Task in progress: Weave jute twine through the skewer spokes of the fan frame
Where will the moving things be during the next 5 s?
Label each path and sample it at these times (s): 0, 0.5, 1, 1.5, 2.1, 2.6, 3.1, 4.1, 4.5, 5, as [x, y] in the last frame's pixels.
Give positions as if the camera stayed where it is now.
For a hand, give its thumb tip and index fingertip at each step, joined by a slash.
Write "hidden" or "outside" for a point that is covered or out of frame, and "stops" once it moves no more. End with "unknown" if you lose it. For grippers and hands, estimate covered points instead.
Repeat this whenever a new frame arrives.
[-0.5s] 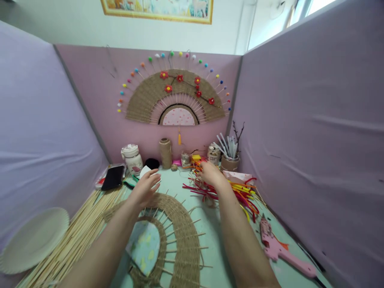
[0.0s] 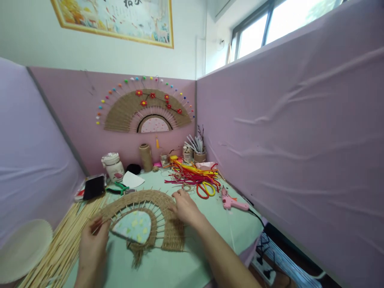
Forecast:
woven jute fan frame with blue floral center: [143, 214] [139, 210] [133, 206] [127, 198] [131, 183] [123, 184] [123, 184] [129, 187] [126, 188] [124, 188]
loose strand of jute twine: [187, 188] [187, 188] [182, 199] [180, 205] [183, 205] [183, 205] [182, 198] stops
left hand: [113, 217]/[105, 214] [115, 219]/[109, 218] [123, 218]/[124, 210] [113, 220]/[115, 205] [126, 201]/[122, 195] [121, 205]/[115, 201] [120, 205]/[114, 200] [121, 206]/[120, 201] [117, 207]/[115, 203] [114, 207]/[111, 204]
right hand: [170, 206]/[171, 197] [173, 210]/[173, 204] [184, 195]/[183, 194] [182, 196]/[170, 203] [190, 191]/[178, 195] [180, 200]/[177, 205] [177, 207]/[174, 207] [177, 208]/[181, 213] stops

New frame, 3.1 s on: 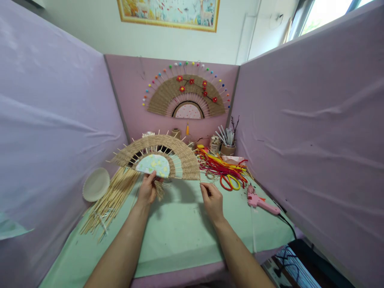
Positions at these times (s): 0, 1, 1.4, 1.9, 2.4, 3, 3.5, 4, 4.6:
woven jute fan frame with blue floral center: [158, 156] [162, 160] [160, 160] [159, 160] [158, 161] [163, 163] [171, 167] [177, 174] [178, 176]
left hand: [156, 171]/[152, 166] [156, 173]/[156, 169] [153, 172]/[152, 169] [152, 172]/[149, 169] [151, 172]/[148, 170] [154, 173]/[153, 171] [160, 175]/[162, 173] [159, 182]/[155, 181] [197, 206]/[193, 196]
right hand: [203, 186]/[200, 185] [203, 186]/[205, 192] [205, 186]/[207, 192] [205, 187]/[207, 192] [204, 187]/[206, 193] [202, 187]/[203, 193] [202, 188]/[203, 190] [203, 189]/[202, 186] [201, 191]/[198, 186]

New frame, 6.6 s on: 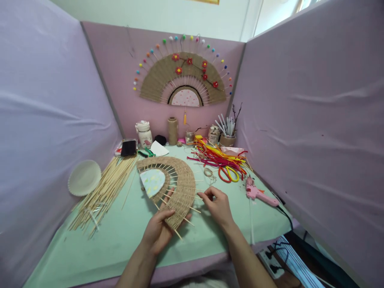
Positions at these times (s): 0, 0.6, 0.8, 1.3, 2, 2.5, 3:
woven jute fan frame with blue floral center: [168, 181] [171, 183] [170, 185] [168, 190] [175, 191] [169, 190] [170, 196]
loose strand of jute twine: [208, 175] [209, 175] [210, 175] [209, 176] [212, 179] [212, 181] [215, 187]
left hand: [176, 210]/[173, 189] [173, 220]/[172, 192] [168, 213]/[174, 196] [158, 201]/[172, 199] [167, 209]/[178, 206] [156, 214]/[164, 210] [151, 219]/[157, 221]
right hand: [199, 192]/[205, 200] [204, 189]/[206, 191] [207, 187]/[206, 188] [204, 189]/[204, 192] [208, 187]/[207, 192] [209, 187]/[207, 188] [206, 187]/[206, 192]

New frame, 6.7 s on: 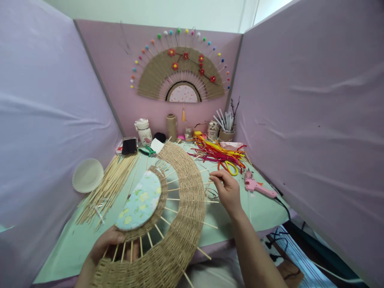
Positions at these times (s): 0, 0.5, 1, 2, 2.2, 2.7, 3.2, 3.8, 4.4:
woven jute fan frame with blue floral center: hidden [168, 210] [170, 207] [160, 215] [155, 216] [159, 220] [161, 220] [161, 217] [164, 217]
loose strand of jute twine: [211, 191] [216, 189] [204, 176] [194, 183] [190, 176] [187, 169] [184, 165] [182, 167] [185, 169]
right hand: [211, 176]/[210, 178] [215, 174]/[213, 175] [194, 173]/[184, 179] [178, 169]/[181, 170] [173, 162]/[176, 162] [175, 159]/[175, 159] [172, 157]/[171, 153] [168, 162]/[167, 158] [170, 164]/[168, 159]

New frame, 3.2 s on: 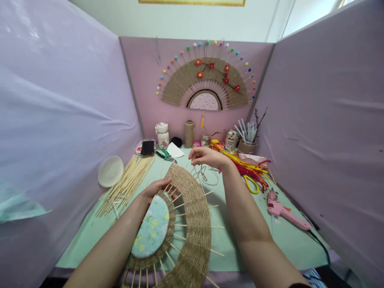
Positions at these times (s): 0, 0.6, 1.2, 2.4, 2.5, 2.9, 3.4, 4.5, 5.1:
loose strand of jute twine: [202, 174] [200, 176] [202, 177] [196, 172] [196, 172] [196, 172] [197, 170] [194, 171] [188, 168]
left hand: [173, 179]/[177, 186] [172, 177]/[180, 183] [176, 165]/[187, 168] [175, 164]/[189, 166] [176, 164]/[190, 167] [176, 165]/[188, 166] [176, 165]/[187, 163] [177, 166]/[178, 164] [177, 164]/[177, 165]
right hand: [191, 164]/[190, 159] [186, 168]/[185, 164] [187, 170]/[186, 165] [182, 163]/[182, 160] [181, 164]/[181, 160] [184, 165]/[181, 161] [177, 161]/[179, 160] [189, 156]/[185, 166] [190, 166]/[190, 170]

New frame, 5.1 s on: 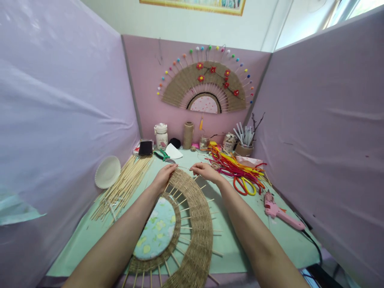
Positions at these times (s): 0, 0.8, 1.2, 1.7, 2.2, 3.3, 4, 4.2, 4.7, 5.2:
loose strand of jute twine: [188, 170] [202, 167] [202, 172] [194, 175] [198, 180] [203, 177] [205, 169] [203, 165] [192, 172] [193, 174]
right hand: [191, 168]/[191, 172] [212, 170]/[211, 170] [217, 173]/[219, 173] [205, 163]/[203, 163] [185, 154]/[177, 161] [189, 161]/[185, 172] [184, 165]/[185, 172] [187, 165]/[186, 171] [190, 164]/[190, 169] [189, 166]/[190, 174]

